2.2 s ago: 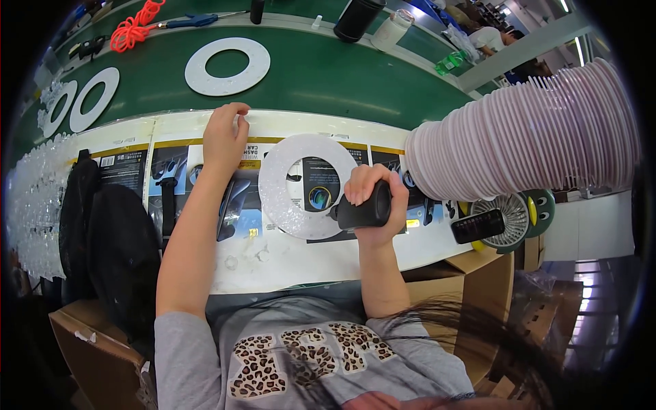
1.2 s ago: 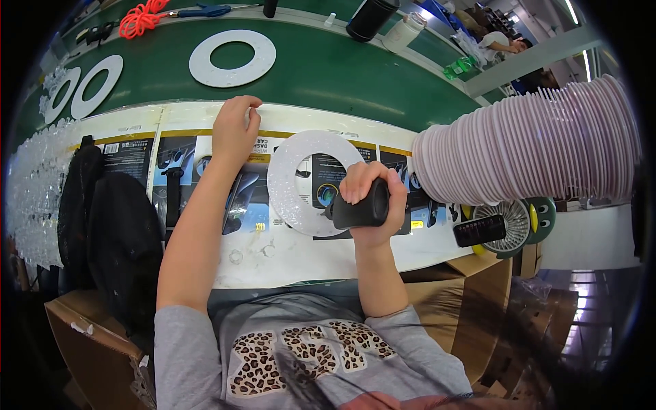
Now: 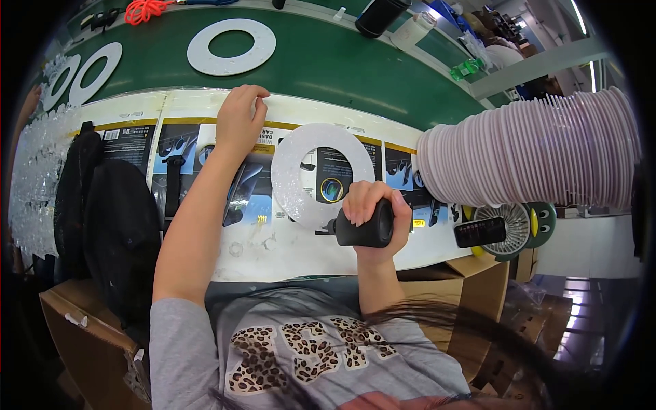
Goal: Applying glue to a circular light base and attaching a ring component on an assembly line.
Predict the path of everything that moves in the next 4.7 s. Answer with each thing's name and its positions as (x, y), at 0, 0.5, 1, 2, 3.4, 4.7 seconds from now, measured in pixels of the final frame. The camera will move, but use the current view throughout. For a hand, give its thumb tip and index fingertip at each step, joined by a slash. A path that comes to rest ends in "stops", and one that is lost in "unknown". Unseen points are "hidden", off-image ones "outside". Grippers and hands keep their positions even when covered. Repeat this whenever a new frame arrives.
black glue bottle: (363, 225) (372, 225) (375, 225) (356, 202) (313, 190) (335, 181)
left hand: (259, 100)/(263, 95) (259, 100)/(262, 96) (259, 100)/(262, 97) (290, 118)/(290, 120) (280, 104)/(280, 105) (280, 103)/(281, 106)
right hand: (398, 191)/(370, 218) (410, 192)/(383, 215) (412, 193)/(386, 217) (401, 168)/(371, 188) (343, 146)/(317, 177) (370, 139)/(345, 164)

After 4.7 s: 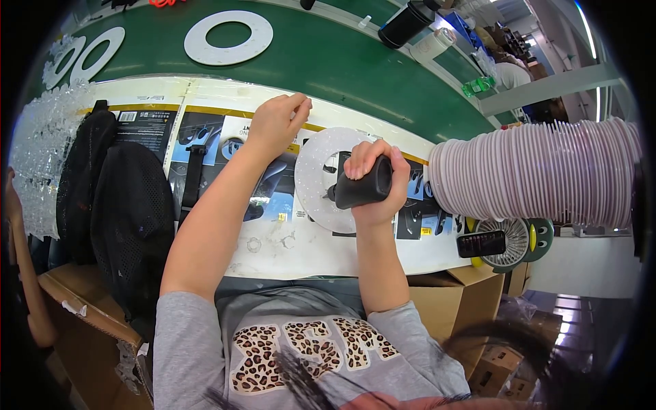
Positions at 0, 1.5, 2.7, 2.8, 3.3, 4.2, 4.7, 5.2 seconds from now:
black glue bottle: (362, 186) (334, 152) (351, 168) (362, 174) (406, 150) (406, 132) (399, 127) (385, 118)
white plastic ring: (341, 179) (341, 179) (341, 179) (341, 179) (343, 181) (297, 70) (281, 49) (281, 49)
left hand: (306, 103)/(305, 106) (306, 105)/(303, 109) (307, 104)/(303, 109) (305, 103)/(303, 108) (332, 189)/(340, 159) (293, 110)/(318, 81) unknown
right hand: (398, 149)/(372, 170) (370, 109)/(341, 132) (395, 130)/(366, 151) (411, 139)/(382, 156) (437, 149)/(422, 140) (422, 148)/(410, 141) (412, 140)/(399, 133) (401, 130)/(386, 123)

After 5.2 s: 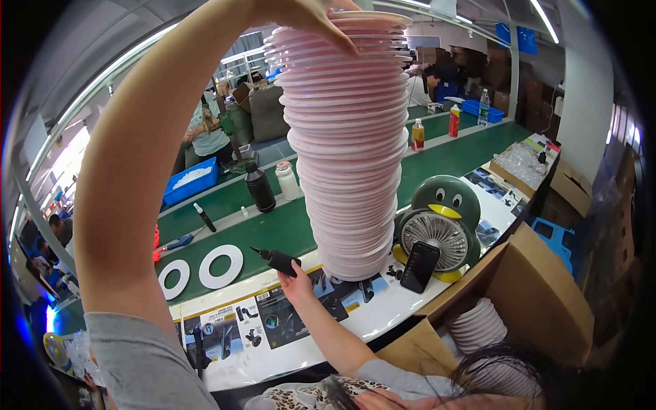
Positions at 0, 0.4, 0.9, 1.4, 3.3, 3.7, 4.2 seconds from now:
black glue bottle: (281, 262) (281, 264) (286, 264) (295, 255) (280, 274) stops
small stack of white rings: (340, 25) (332, 23) (206, 70) (226, 293) (262, 330) stops
left hand: (366, 60)/(363, 17) (357, 55)/(347, 31) (242, 68)/(235, 45) (225, 335)/(227, 304) (222, 293)/(219, 286) stops
right hand: (294, 260)/(289, 263) (294, 262)/(288, 265) (299, 261)/(293, 264) (308, 254)/(302, 255) (281, 267)/(288, 259) (278, 271)/(285, 262) (276, 271)/(284, 262)

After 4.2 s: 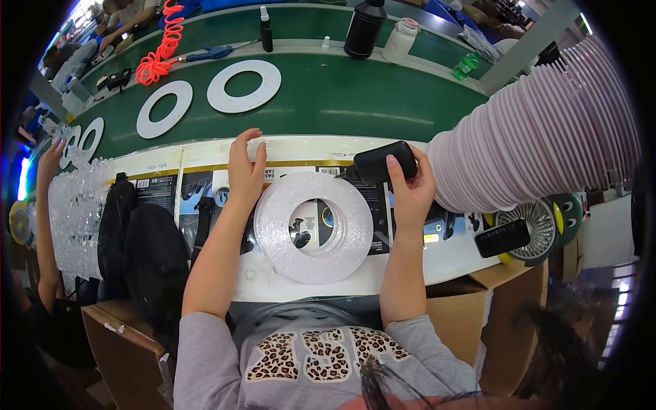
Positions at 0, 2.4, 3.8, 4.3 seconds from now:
black glue bottle: (383, 164) (369, 172) (373, 172) (399, 163)
right hand: (389, 157)/(400, 148) (375, 168)/(387, 152) (377, 168)/(389, 152) (418, 150)/(417, 142)

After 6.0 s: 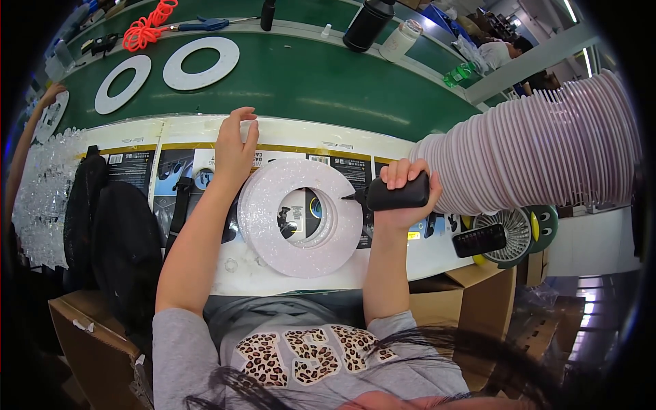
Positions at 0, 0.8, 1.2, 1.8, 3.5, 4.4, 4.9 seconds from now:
black glue bottle: (396, 193) (402, 182) (399, 182) (353, 174) (308, 164) (294, 143) (310, 136)
right hand: (436, 173)/(413, 180) (441, 167)/(418, 171) (439, 167)/(416, 171) (403, 141)/(372, 154) (341, 117)/(311, 145) (324, 95)/(297, 122) (345, 89)/(315, 113)

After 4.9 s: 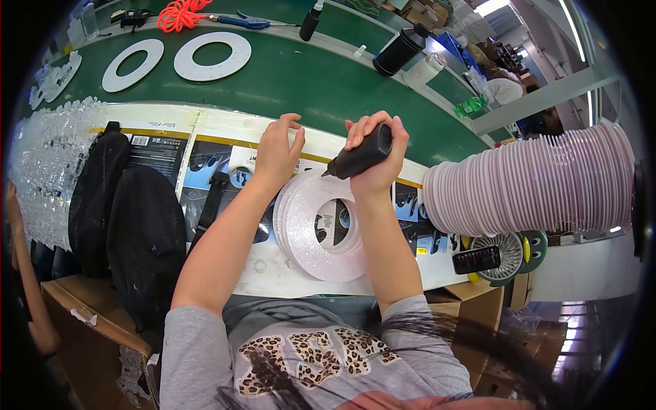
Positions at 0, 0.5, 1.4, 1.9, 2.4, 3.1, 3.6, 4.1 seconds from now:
black glue bottle: (362, 154) (359, 154) (357, 197) (351, 203) (356, 205) (354, 219) (353, 218) (333, 221)
right hand: (399, 118)/(370, 134) (393, 118)/(366, 136) (398, 159)/(367, 179) (390, 165)/(360, 189) (392, 169)/(364, 191) (391, 184)/(363, 206) (390, 182)/(361, 205) (368, 180)/(338, 206)

